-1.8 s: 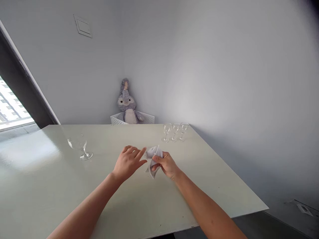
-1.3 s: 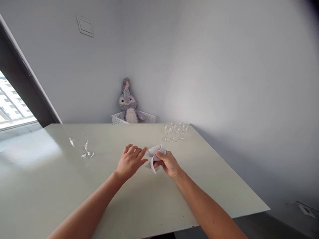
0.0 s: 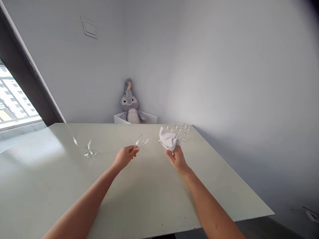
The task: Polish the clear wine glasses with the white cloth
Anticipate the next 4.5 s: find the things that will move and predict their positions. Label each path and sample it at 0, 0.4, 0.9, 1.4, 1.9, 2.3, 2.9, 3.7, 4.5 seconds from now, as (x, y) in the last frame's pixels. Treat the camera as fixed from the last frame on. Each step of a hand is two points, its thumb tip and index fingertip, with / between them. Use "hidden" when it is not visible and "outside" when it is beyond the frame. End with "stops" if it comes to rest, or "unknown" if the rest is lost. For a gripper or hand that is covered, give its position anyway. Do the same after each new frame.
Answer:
white cloth: (154, 156) (152, 157) (154, 148) (152, 157) (148, 159) (152, 150) (130, 169) (130, 169) (122, 171)
clear wine glass: (141, 141) (148, 158) (151, 152) (154, 148) (145, 152) (139, 147) (147, 158) (172, 136) (170, 137)
left hand: (139, 150)/(138, 155) (147, 163)/(145, 167) (147, 158)/(147, 148) (147, 155)/(149, 147) (144, 150)/(143, 145) (142, 151)/(138, 142) (151, 164)/(145, 149) (105, 141)/(99, 138) (96, 140)/(79, 141)

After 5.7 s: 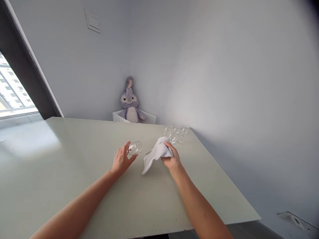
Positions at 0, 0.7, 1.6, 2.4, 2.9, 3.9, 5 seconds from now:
white cloth: (158, 152) (144, 160) (146, 157) (148, 155) (145, 156) (149, 149) (140, 161)
clear wine glass: (135, 148) (141, 158) (141, 157) (144, 159) (140, 156) (147, 151) (133, 151)
left hand: (136, 154)/(131, 143) (141, 161)/(144, 151) (135, 155)/(143, 150) (139, 159)/(139, 163) (134, 156)/(134, 162) (142, 157)/(144, 148) (138, 151)/(133, 145)
right hand: (165, 142)/(164, 143) (142, 164)/(142, 167) (145, 162)/(143, 160) (148, 164)/(144, 162) (148, 160)/(146, 159) (160, 147)/(150, 147) (146, 156)/(143, 154)

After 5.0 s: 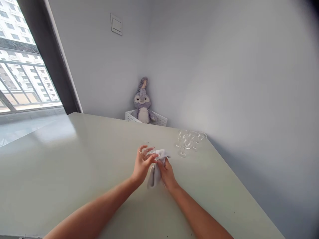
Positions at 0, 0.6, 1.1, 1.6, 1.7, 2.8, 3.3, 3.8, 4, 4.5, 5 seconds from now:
white cloth: (156, 165) (162, 188) (161, 173) (160, 172) (160, 173) (156, 181) (161, 158) (112, 132) (78, 134) (79, 146) (160, 200)
clear wine glass: (149, 153) (154, 167) (213, 148) (197, 143) (196, 143) (194, 146) stops
left hand: (154, 154)/(147, 147) (162, 173)/(154, 157) (163, 179)/(166, 162) (162, 177)/(166, 166) (162, 178)/(166, 167) (138, 144)/(137, 136) (168, 172)/(165, 157) (121, 137)/(116, 130) (91, 137)/(83, 133) (93, 151)/(88, 144) (158, 231)/(167, 200)
right hand: (161, 160)/(157, 157) (159, 164)/(160, 158) (198, 149)/(195, 151) (192, 150)/(191, 152) (192, 151)/(192, 152) (163, 185)/(160, 183) (173, 168)/(172, 173) (173, 169)/(173, 174) (172, 169)/(172, 174) (170, 170)/(170, 175) (179, 165)/(176, 168)

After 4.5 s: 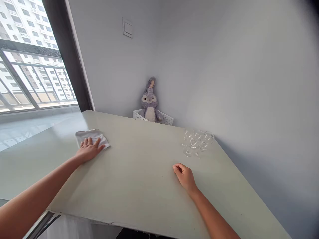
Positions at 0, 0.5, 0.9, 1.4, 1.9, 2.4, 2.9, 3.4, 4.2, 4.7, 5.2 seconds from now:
white cloth: (92, 139) (165, 193) (166, 143) (169, 140) (184, 178) (224, 177) (220, 173) (220, 179) stops
clear wine glass: (188, 146) (188, 146) (188, 146) (188, 146) (188, 146) (188, 146) (188, 146) (189, 144) (158, 149) (140, 137) (116, 133)
clear wine glass: (186, 138) (186, 138) (186, 138) (186, 138) (186, 138) (186, 138) (186, 138) (186, 138) (187, 137) (155, 131) (122, 128)
left hand: (104, 145)/(99, 138) (162, 221)/(172, 194) (172, 153)/(169, 144) (175, 150)/(171, 141) (176, 185)/(175, 186) (167, 166)/(167, 173) (166, 166)/(168, 173) (166, 167)/(168, 168) (158, 157)/(157, 150) (142, 143)/(142, 142) (122, 139)/(121, 136)
right hand: (175, 167)/(174, 172) (184, 163)/(181, 165) (188, 160)/(184, 163) (186, 161)/(182, 163) (176, 175)/(174, 169) (219, 173)/(219, 169) (216, 171)/(216, 167) (190, 153)/(191, 149) (184, 145)/(187, 139) (151, 139)/(152, 137) (121, 135)/(121, 135)

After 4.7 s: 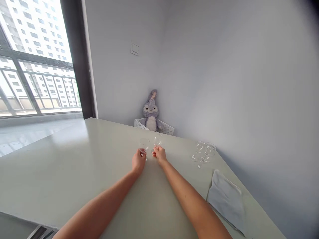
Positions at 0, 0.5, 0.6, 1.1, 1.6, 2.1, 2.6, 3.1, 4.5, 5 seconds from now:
clear wine glass: (144, 147) (121, 142) (120, 142) stops
clear wine glass: (201, 157) (201, 157) (201, 157) (201, 157) (199, 157) (173, 157) (158, 155) (131, 152) (115, 148) (115, 148)
clear wine glass: (158, 141) (125, 137) (122, 137) stops
clear wine glass: (200, 149) (200, 149) (200, 149) (200, 149) (200, 149) (198, 148) (164, 143) (138, 143) (128, 138) (128, 138)
clear wine glass: (210, 153) (210, 153) (210, 153) (210, 153) (210, 153) (210, 153) (210, 153) (210, 153) (210, 152) (186, 149)
left hand: (145, 153)/(144, 152) (125, 148)/(123, 145) (124, 147)/(123, 144) (118, 148)/(114, 143) (141, 154)/(141, 152) (147, 158)/(149, 154) (158, 167)/(156, 157) (132, 159)/(132, 156) (118, 155)/(114, 150) (141, 175)/(144, 175)
right hand: (154, 148)/(154, 147) (123, 144)/(124, 143) (125, 145)/(125, 142) (189, 163)/(191, 160) (192, 165)/(193, 161) (191, 153)/(193, 150) (159, 148)/(160, 146) (136, 149)/(136, 147) (208, 153)/(210, 154) (180, 152)/(181, 151)

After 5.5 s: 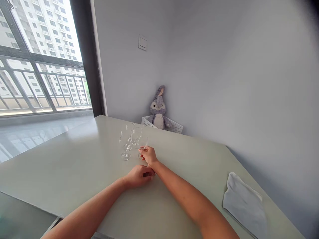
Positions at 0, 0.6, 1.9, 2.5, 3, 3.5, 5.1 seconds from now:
white cloth: (244, 204) (244, 204) (177, 137) (233, 163) (186, 163) (196, 214) hidden
clear wine glass: (144, 144) (137, 145) (137, 145) (137, 145) (137, 145) (137, 145) (166, 147)
left hand: (150, 178)/(155, 177) (149, 177)/(155, 178) (154, 172)/(155, 176) (155, 171)/(155, 175) (153, 168)/(154, 169) (151, 166)/(152, 165) (168, 154)/(159, 144)
right hand: (140, 150)/(140, 148) (142, 157)/(142, 149) (168, 136)/(167, 136) (226, 154)/(233, 157) (173, 162)/(176, 155) (180, 212)/(174, 192) unknown

